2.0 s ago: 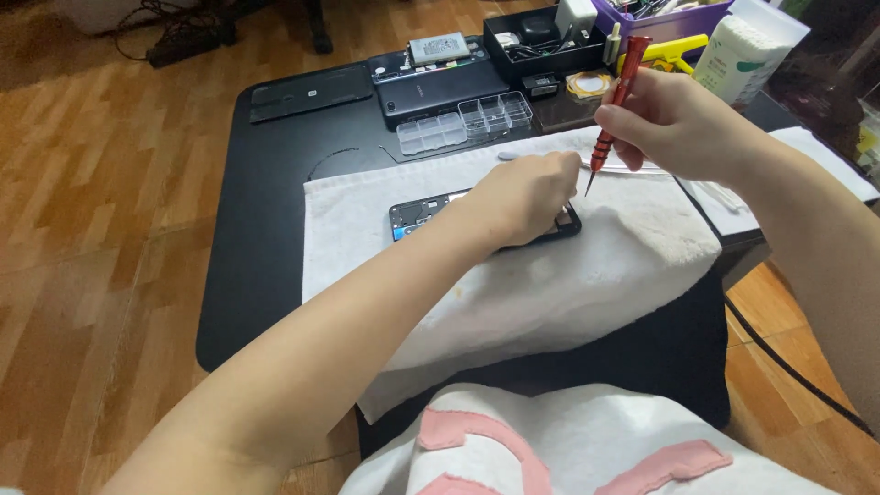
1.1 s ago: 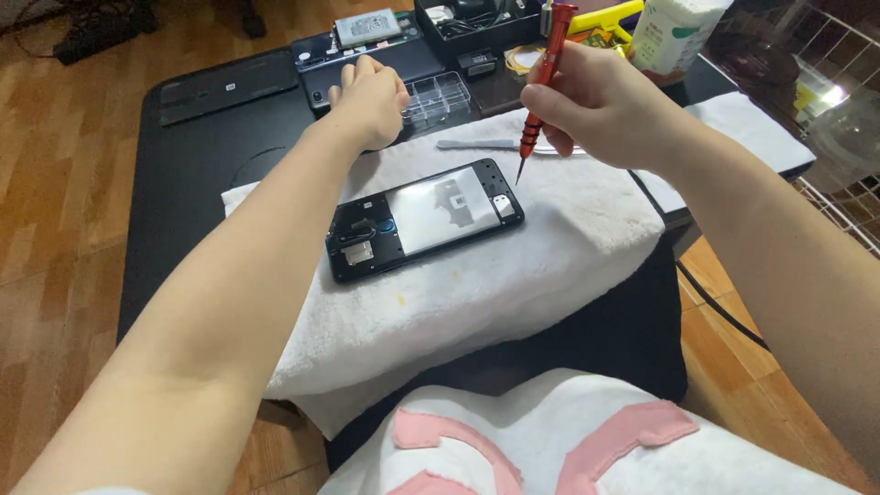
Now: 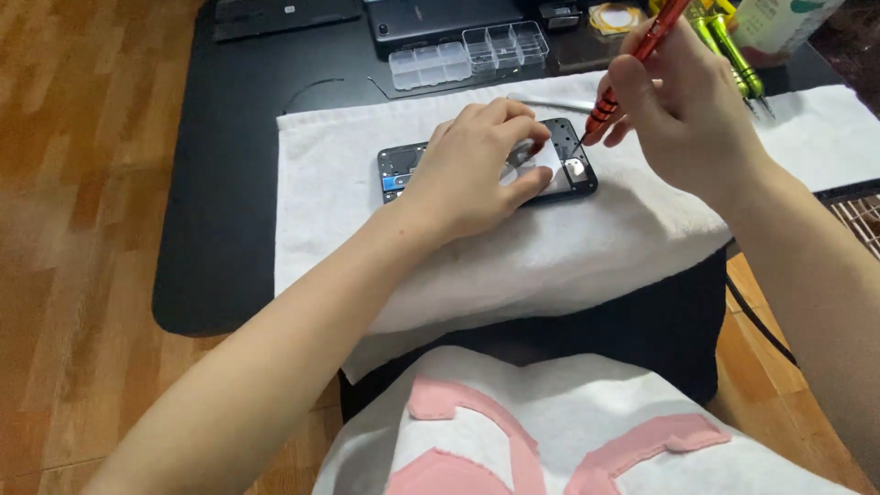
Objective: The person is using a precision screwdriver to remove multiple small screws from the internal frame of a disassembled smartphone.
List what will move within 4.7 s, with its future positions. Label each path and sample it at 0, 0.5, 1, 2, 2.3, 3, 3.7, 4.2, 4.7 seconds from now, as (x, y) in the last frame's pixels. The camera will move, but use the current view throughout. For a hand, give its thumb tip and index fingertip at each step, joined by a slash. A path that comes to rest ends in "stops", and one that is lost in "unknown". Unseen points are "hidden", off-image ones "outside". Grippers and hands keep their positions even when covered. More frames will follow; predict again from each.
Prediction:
red precision screwdriver: (630, 69) (612, 79) (614, 77) (601, 61) (592, 58) (592, 67) stops
left hand: (546, 176)/(545, 145) (553, 174)/(544, 150) (551, 174)/(543, 150) (564, 152)/(583, 119) (588, 136)/(592, 107) (593, 128)/(607, 98) (560, 119)/(593, 112) (585, 134)/(567, 112) (571, 141)/(600, 109)
right hand: (617, 62)/(627, 67) (596, 67)/(608, 76) (596, 73)/(606, 82) (574, 97)/(566, 114) (572, 92)/(564, 86) (568, 89)/(594, 109) (577, 96)/(578, 101) (556, 99)/(596, 112) (574, 104)/(567, 98)

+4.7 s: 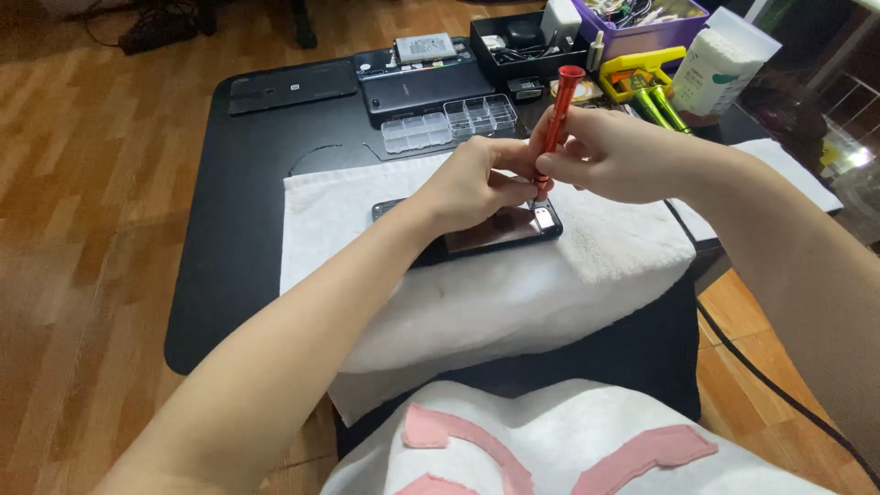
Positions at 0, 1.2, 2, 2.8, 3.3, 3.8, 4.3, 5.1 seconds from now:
red precision screwdriver: (553, 135) (555, 134) (534, 132) (556, 128) (544, 133) (553, 136) (562, 129) (545, 129)
left hand: (539, 193)/(561, 166) (570, 184)/(536, 170) (542, 178)/(537, 128) (564, 176)/(579, 127) (555, 180)/(536, 165) (550, 183)/(568, 144) (552, 176)/(576, 150) (557, 180)/(566, 143)
right hand: (538, 163)/(533, 159) (525, 142)/(555, 142) (530, 140)/(526, 103) (536, 150)/(547, 136) (534, 141)/(541, 147) (551, 157)/(536, 150) (539, 147)/(546, 138) (535, 154)/(542, 146)

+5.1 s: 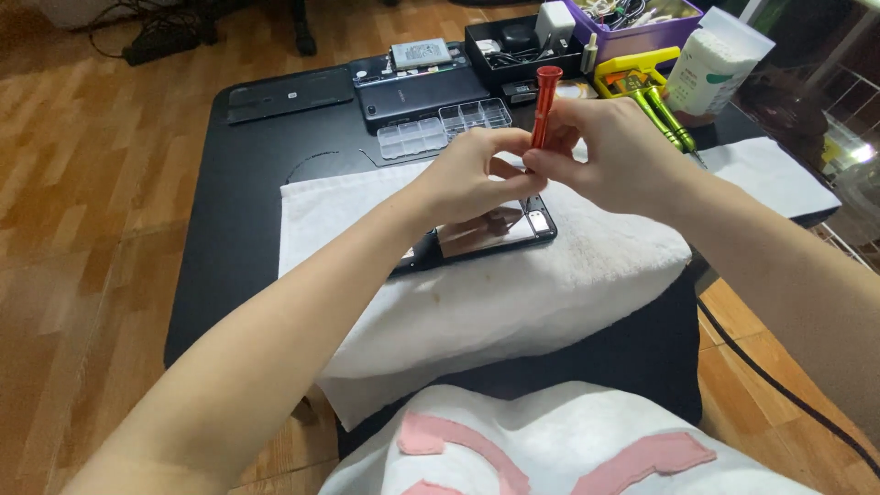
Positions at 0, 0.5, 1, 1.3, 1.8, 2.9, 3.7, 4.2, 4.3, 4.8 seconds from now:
red precision screwdriver: (539, 133) (545, 136) (545, 136) (544, 133) (549, 138) (552, 135) (554, 127) (577, 114) (578, 115) (584, 114)
left hand: (551, 184)/(560, 146) (552, 194)/(550, 174) (534, 187)/(552, 157) (542, 189)/(546, 172) (548, 197)/(553, 178) (546, 199)/(534, 179) (522, 198)/(535, 176) (528, 211)/(524, 213) (528, 212)/(521, 215) (497, 142)/(500, 151)
right hand: (529, 158)/(537, 150) (523, 157)/(543, 154) (542, 157)/(521, 149) (526, 145)/(545, 142) (541, 162)/(533, 155) (527, 146)/(561, 159) (539, 140)/(546, 152) (558, 126)/(565, 144) (559, 125)/(570, 147) (563, 123)/(581, 145)

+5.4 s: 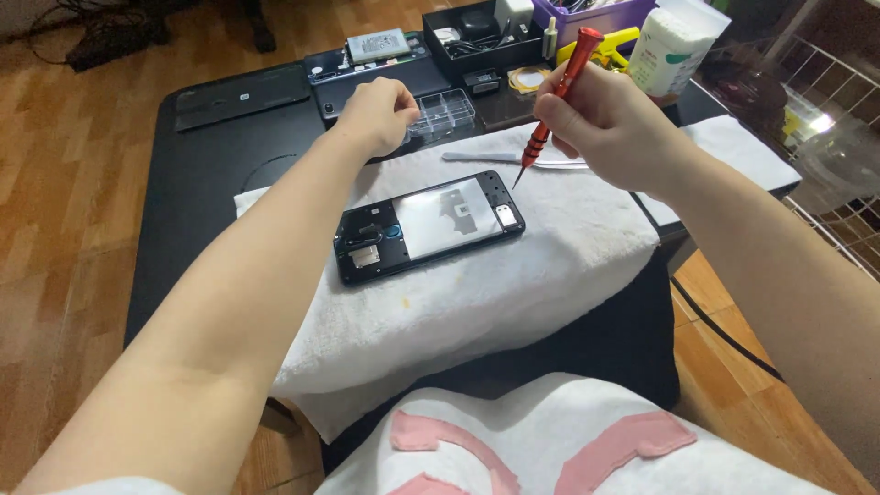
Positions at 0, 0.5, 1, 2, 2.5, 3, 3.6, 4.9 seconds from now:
red precision screwdriver: (555, 102) (547, 115) (551, 143) (554, 140) (544, 146) (534, 148) (537, 150) (549, 157)
left hand: (415, 112)/(417, 120) (450, 156)/(451, 153) (495, 240)/(495, 203) (494, 241)/(495, 205) (508, 200)/(542, 132) (528, 208)/(536, 109) (538, 214)/(558, 154) (540, 219)/(544, 192)
right hand: (539, 106)/(538, 112) (530, 117)/(536, 138) (535, 139)/(551, 150) (532, 151)/(557, 165) (527, 167)/(527, 180) (516, 174)/(523, 171) (523, 170)/(535, 174) (527, 196)/(522, 189)

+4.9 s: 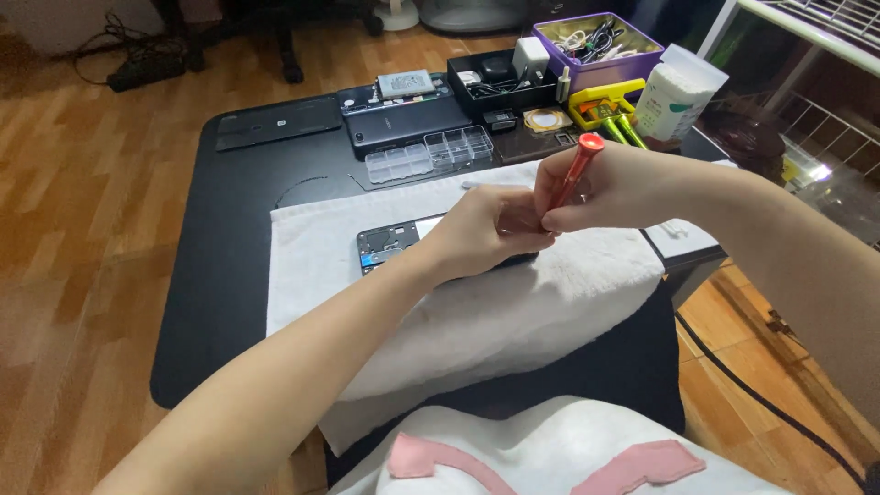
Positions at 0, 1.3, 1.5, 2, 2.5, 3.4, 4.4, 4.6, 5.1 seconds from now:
red precision screwdriver: (567, 190) (559, 179) (556, 176) (556, 174) (552, 176) (550, 179) (549, 183) (543, 182) (554, 180)
left hand: (557, 246)/(561, 221) (556, 231)/(551, 212) (557, 232)/(550, 207) (557, 231)/(552, 208) (544, 233)/(553, 216) (548, 232)/(542, 214) (551, 241)/(556, 215) (553, 241)/(535, 223) (551, 233)/(560, 219)
right hand: (546, 224)/(540, 218) (538, 197)/(558, 195) (537, 200)/(562, 197) (543, 200)/(560, 190) (539, 204)/(539, 216) (522, 202)/(564, 213) (531, 213)/(534, 221) (534, 206)/(545, 205) (542, 211)/(537, 219)

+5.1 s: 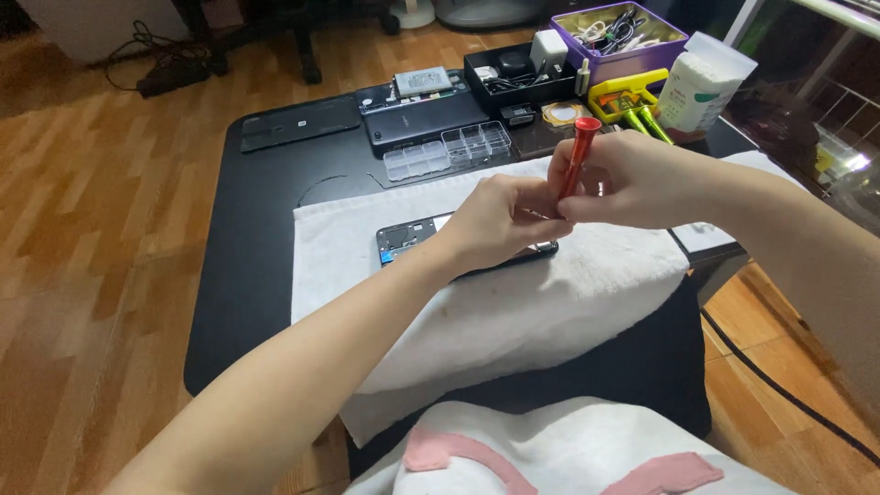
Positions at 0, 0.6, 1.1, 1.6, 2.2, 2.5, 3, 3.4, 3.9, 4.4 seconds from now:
left hand: (569, 229)/(578, 215) (564, 234)/(583, 222) (564, 239)/(554, 223) (555, 255)/(550, 246) (550, 248)/(541, 244) (548, 245)/(536, 245) (551, 248)/(536, 248) (564, 237)/(563, 238) (559, 238)/(554, 236) (558, 241)/(568, 222)
right hand: (560, 208)/(555, 216) (566, 211)/(569, 207) (542, 201)/(592, 215) (563, 212)/(570, 214) (561, 214)/(562, 215) (569, 213)/(569, 205) (577, 214)/(569, 215) (571, 213)/(568, 211) (541, 186)/(606, 194) (562, 197)/(572, 213)

